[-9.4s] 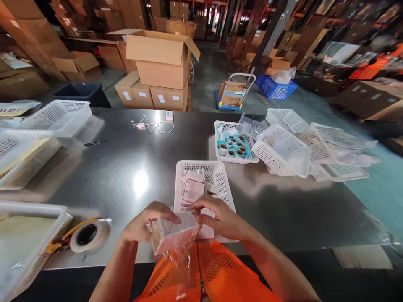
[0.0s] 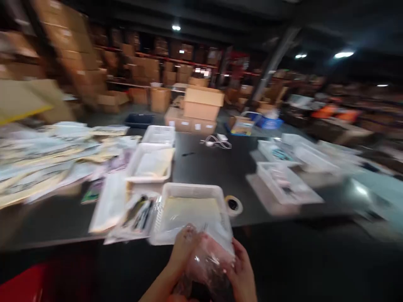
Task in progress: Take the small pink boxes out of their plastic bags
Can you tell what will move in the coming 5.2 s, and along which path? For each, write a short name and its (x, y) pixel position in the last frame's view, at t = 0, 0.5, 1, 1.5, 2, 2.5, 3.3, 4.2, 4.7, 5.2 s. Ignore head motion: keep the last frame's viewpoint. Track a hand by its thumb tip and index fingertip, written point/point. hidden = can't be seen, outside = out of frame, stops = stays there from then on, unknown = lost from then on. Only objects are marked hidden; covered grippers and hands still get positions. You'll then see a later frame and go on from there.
small pink box: (211, 253) (300, 250) (314, 207) (304, 186) (303, 179) (289, 182) stops
clear plastic bag: (205, 270) (347, 260) (356, 200) (361, 171) (358, 160) (311, 172) (306, 173) (302, 168) (310, 165) (310, 165)
small pink box: hidden hidden hidden hidden hidden (279, 170) (271, 172) (270, 174) (275, 168) (319, 160)
left hand: (204, 233)/(196, 237) (301, 235)/(288, 232) (318, 193)/(307, 193) (311, 175)/(306, 179) (309, 170)/(308, 176) (278, 183)/(274, 185) (279, 186)/(280, 190) (276, 181)/(278, 185) (281, 176)/(272, 175) (316, 159)/(310, 162)
right hand: (221, 260)/(230, 240) (332, 270)/(335, 260) (353, 211)/(343, 209) (322, 182)/(322, 185) (323, 173)/(311, 170) (293, 174)/(291, 172) (269, 171)/(267, 171) (270, 171)/(268, 172) (276, 166)/(275, 166) (324, 164)/(320, 156)

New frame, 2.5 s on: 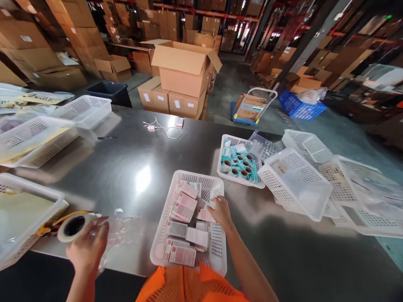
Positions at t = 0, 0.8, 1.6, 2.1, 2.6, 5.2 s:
clear plastic bag: (120, 235) (146, 242) (141, 243) (126, 264) stops
small pink box: (189, 190) (185, 188) (191, 189) (190, 185) (188, 210) (189, 188)
clear plastic bag: hidden hidden hidden hidden (179, 241) (133, 247)
left hand: (107, 221)/(102, 220) (130, 223)/(125, 230) (141, 210)/(135, 219) (143, 207)/(143, 198) (182, 206)/(182, 203) (129, 225)/(123, 234)
right hand: (207, 204)/(209, 199) (184, 186)/(185, 184) (194, 185)/(196, 185) (196, 182)/(197, 181) (195, 224)/(202, 200) (191, 181)/(191, 183)

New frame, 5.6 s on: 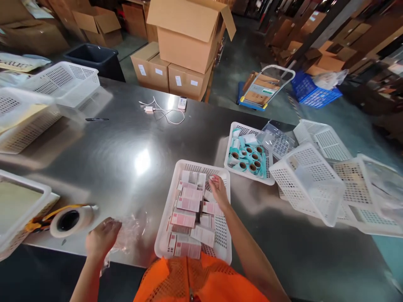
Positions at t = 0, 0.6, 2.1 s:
small pink box: (183, 219) (183, 219) (182, 210)
left hand: (116, 222)/(117, 225) (132, 238)/(139, 228) (120, 261)/(129, 245)
right hand: (209, 180)/(209, 177) (191, 237)/(197, 212) (186, 218)/(185, 199)

